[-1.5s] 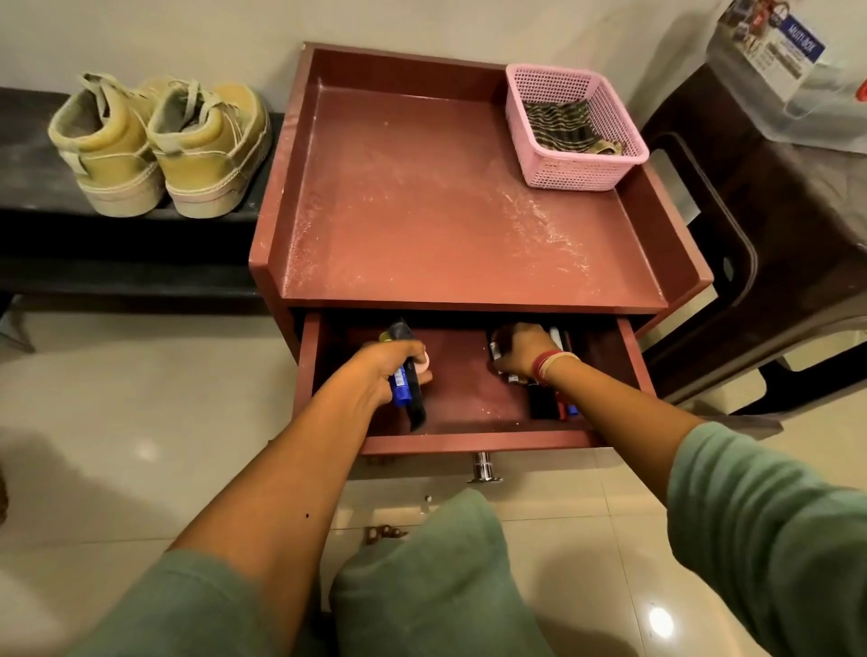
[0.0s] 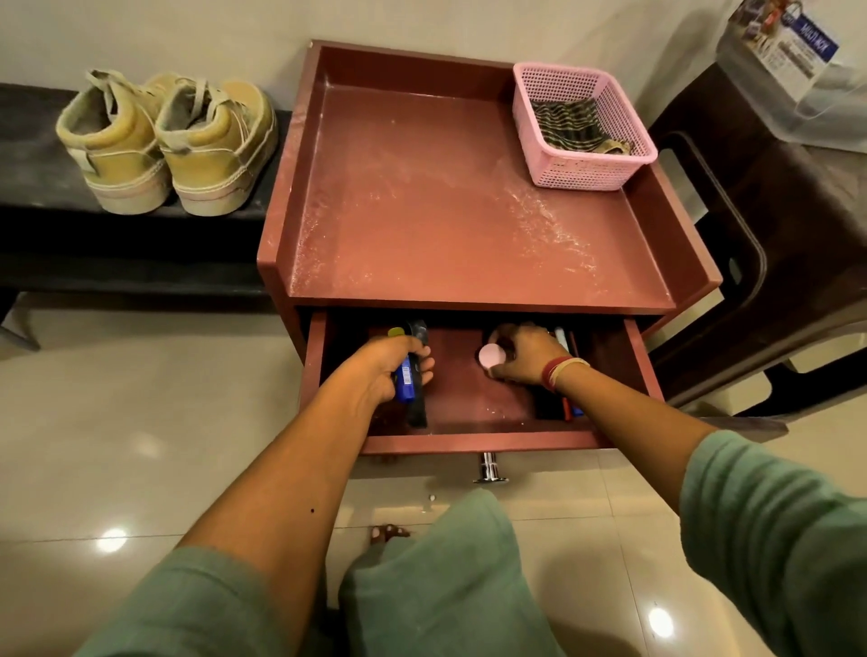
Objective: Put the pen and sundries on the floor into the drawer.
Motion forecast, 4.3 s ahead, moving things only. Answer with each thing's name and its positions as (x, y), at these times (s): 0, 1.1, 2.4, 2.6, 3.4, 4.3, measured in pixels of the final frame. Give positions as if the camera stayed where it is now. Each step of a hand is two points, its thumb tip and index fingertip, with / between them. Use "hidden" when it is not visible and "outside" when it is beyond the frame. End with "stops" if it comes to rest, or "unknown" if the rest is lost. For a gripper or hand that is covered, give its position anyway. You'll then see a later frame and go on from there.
blue glue stick with yellow cap: (402, 371) (407, 356) (427, 361) (445, 359) (445, 386) hidden
long black strap-like item: (417, 382) (441, 367) (462, 387) (462, 387) (462, 387) hidden
small round pink container: (492, 356) hidden hidden hidden (508, 387) hidden
red-brown drawer with metal knob: (481, 413) (481, 413) (481, 413) (481, 413) (486, 406) (475, 334)
left hand: (424, 355)/(429, 351) (423, 338)/(424, 335) (425, 329)/(415, 336) (403, 320)/(397, 336) (403, 430)/(366, 377) (355, 354)/(372, 291)
right hand: (489, 371)/(491, 345) (438, 366)/(443, 360) (418, 374)/(431, 354) (426, 370)/(455, 353) (510, 430)/(524, 403) (528, 348)/(521, 284)

